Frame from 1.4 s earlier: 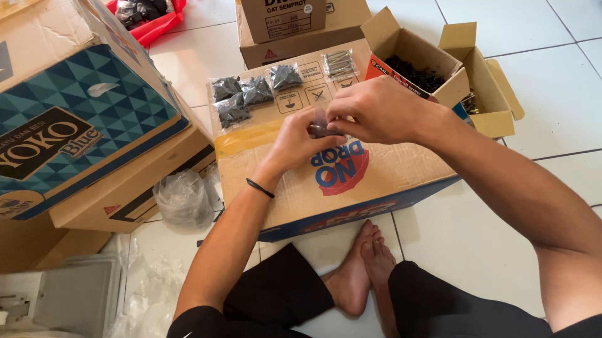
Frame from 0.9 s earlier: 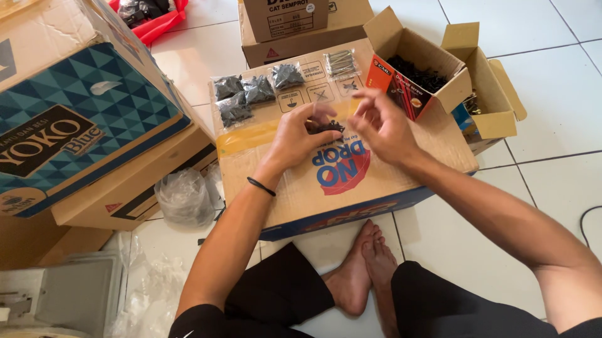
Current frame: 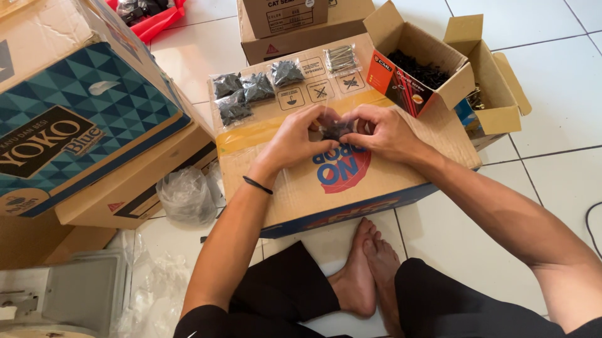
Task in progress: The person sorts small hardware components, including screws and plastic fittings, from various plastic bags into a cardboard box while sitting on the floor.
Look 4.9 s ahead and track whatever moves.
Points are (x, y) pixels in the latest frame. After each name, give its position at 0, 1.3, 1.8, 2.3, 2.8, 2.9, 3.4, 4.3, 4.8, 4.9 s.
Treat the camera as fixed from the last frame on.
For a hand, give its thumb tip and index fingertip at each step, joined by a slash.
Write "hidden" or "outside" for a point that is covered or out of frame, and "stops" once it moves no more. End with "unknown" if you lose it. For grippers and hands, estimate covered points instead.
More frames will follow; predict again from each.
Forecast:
small clear plastic bag of black screws: (336, 128) (336, 131) (336, 130) (334, 124) (334, 128) (333, 128) (337, 131) (336, 131) (320, 129) (319, 129)
right hand: (340, 140)/(338, 121) (340, 140)/(342, 126) (340, 143)/(343, 129) (344, 137)/(343, 123) (416, 47)/(421, 37) (412, 70)/(410, 51) (413, 67)/(413, 62) (338, 121)/(339, 117) (345, 127)/(331, 123) (333, 129)/(328, 130)

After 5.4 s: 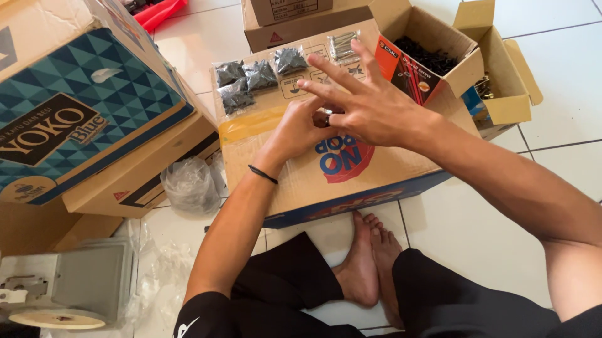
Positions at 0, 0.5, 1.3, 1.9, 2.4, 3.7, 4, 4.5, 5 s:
small clear plastic bag of black screws: (323, 118) (323, 119) (342, 114) (343, 116) (341, 122) (342, 122) (341, 122) (337, 118) (339, 117)
black screw: (325, 112) (326, 114) (355, 85) hidden hidden hidden hidden hidden hidden
black screw: hidden hidden hidden hidden hidden hidden hidden (353, 68) (345, 81)
left hand: (341, 129)/(341, 109) (339, 131)/(341, 108) (340, 127)/(344, 102) (352, 131)/(344, 111) (348, 130)/(349, 115) (351, 140)/(351, 119) (350, 139)/(351, 118) (350, 130)/(349, 111) (350, 130)/(348, 108)
right hand: (343, 120)/(321, 118) (342, 118)/(327, 120) (363, 85)/(367, 85) (346, 108)/(346, 112) unknown

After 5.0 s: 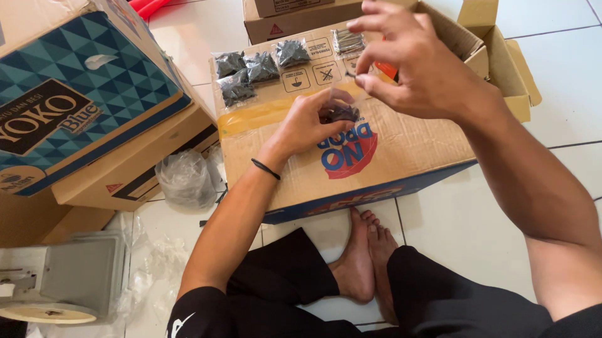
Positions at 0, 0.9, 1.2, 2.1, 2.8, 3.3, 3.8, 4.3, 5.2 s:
small clear plastic bag of black screws: (341, 112) (347, 111) (344, 112) (344, 117) (342, 140) (341, 138) (338, 136) stops
left hand: (353, 126)/(352, 104) (355, 120)/(354, 112) (355, 127)/(352, 113) (352, 132)/(353, 116) (351, 153)/(355, 139) (348, 153)/(354, 136) (348, 150)/(352, 135) (346, 149)/(350, 133) (342, 150)/(349, 132)
right hand: (360, 80)/(364, 80) (349, 99)/(351, 103) (348, 97)/(349, 99) (409, 54)/(412, 41) (413, 54)/(431, 40) (413, 58)/(415, 42) (408, 62)/(416, 54) (418, 67)/(418, 60) (399, 50)/(397, 47)

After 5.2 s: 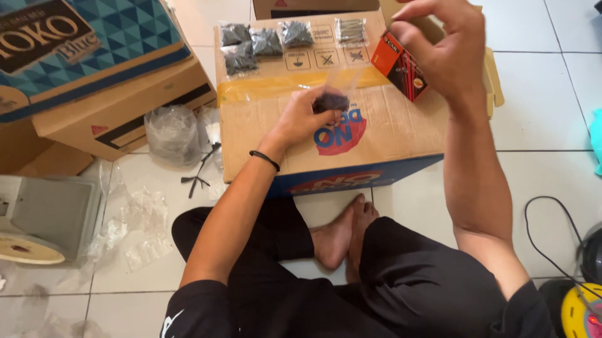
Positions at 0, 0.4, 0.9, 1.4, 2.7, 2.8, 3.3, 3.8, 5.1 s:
left hand: (334, 117)/(343, 100) (337, 117)/(347, 103) (342, 116)/(346, 105) (342, 115)/(345, 104) (340, 115)/(345, 102) (339, 115)/(344, 103) (340, 114)/(345, 104) (340, 114)/(343, 103) (340, 103)/(341, 93)
right hand: (399, 24)/(398, 21) (344, 97)/(348, 89) (410, 41)/(418, 40) (413, 54)/(414, 51) (429, 15)/(430, 17) (397, 30)/(395, 32) (358, 54)/(356, 56) (400, 30)/(404, 52) (413, 34)/(415, 38)

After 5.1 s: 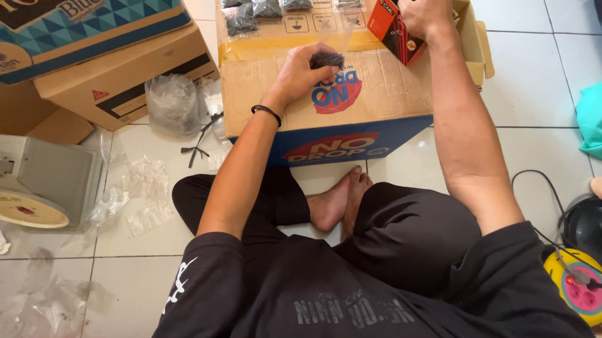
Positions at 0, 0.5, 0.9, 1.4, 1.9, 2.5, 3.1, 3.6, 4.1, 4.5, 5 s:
right hand: (409, 6)/(411, 10) (406, 6)/(405, 10) (410, 9)/(405, 25) (416, 13)/(408, 23) (410, 19)/(402, 10) outside outside (406, 9)/(405, 8) (400, 24)/(403, 23) (395, 20)/(399, 22) (401, 24)/(405, 28)

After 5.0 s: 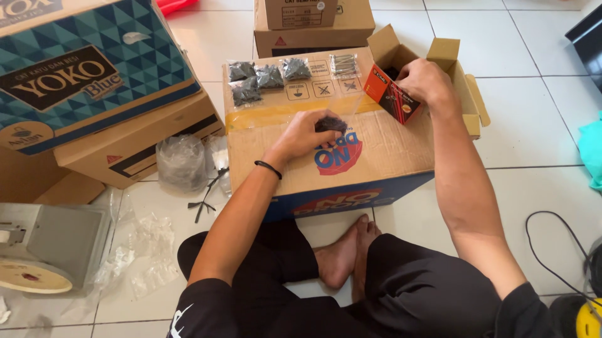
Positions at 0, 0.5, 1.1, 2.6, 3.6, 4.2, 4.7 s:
right hand: (393, 87)/(397, 89) (393, 85)/(398, 87) (381, 65)/(380, 62) (393, 85)/(393, 88) (393, 78)/(401, 83) (397, 70)/(401, 75) (375, 58)/(385, 67)

